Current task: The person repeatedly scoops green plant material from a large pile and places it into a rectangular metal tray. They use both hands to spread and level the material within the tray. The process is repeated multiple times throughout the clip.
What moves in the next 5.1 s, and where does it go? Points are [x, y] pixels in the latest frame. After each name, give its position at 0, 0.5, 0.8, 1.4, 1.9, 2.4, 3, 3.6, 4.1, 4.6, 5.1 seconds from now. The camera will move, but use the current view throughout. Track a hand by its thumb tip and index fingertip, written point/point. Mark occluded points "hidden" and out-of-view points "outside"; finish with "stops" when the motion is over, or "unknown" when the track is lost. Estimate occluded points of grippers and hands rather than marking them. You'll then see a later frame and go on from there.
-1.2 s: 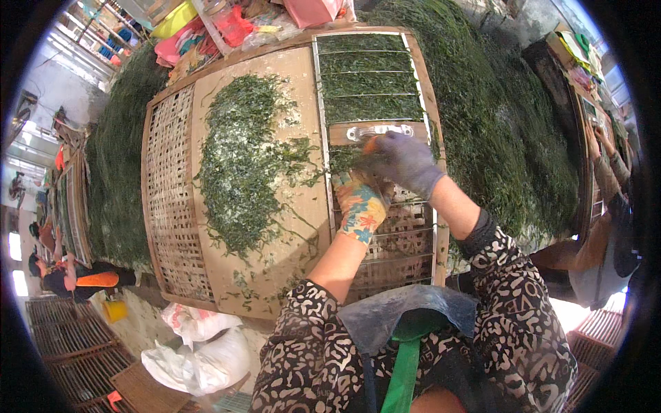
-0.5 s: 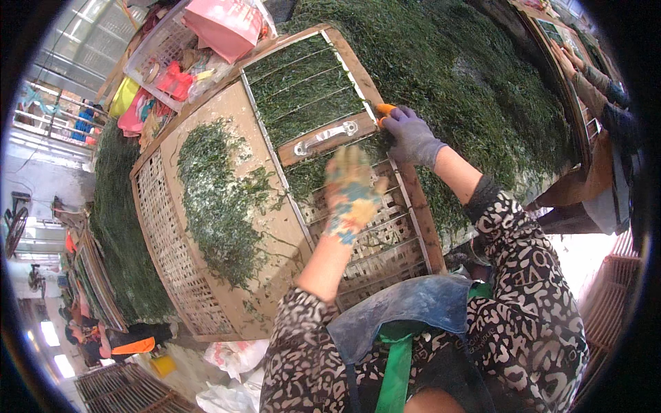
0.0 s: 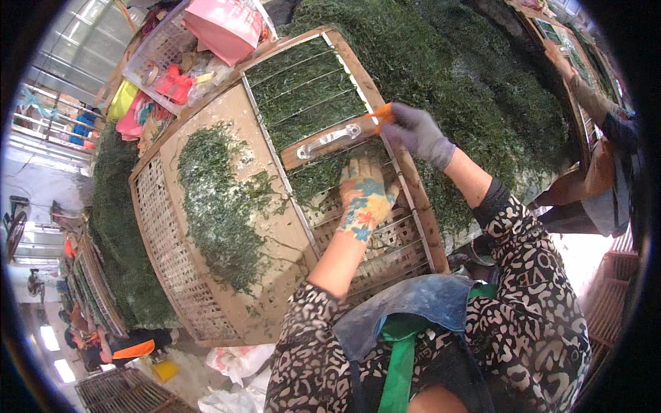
orange-handled scissors: [383, 113] [368, 140] [364, 152] [331, 163] [351, 156] [356, 154] [318, 173] [435, 186] [397, 89] [347, 155] [363, 149]
handful of green seaweed: hidden hidden hidden hidden hidden hidden hidden hidden [380, 119] [330, 173] [331, 175]
left hand: [392, 182]/[371, 161] [349, 180]/[342, 164] [290, 199]/[274, 190] [331, 204]/[304, 184] [334, 195]/[299, 177] [301, 189]/[290, 178] [332, 204]/[304, 183] [334, 203]/[313, 182] [344, 200]/[329, 179] [340, 195]/[328, 183] [331, 204]/[318, 184]
right hand: [382, 131]/[379, 116] [366, 161]/[365, 152] [367, 174]/[352, 156] [335, 178]/[329, 165] [354, 175]/[352, 162] [362, 172]/[358, 161] [335, 183]/[321, 174] [444, 195]/[434, 183] [400, 117]/[393, 91] [358, 166]/[352, 161] [371, 167]/[363, 154]

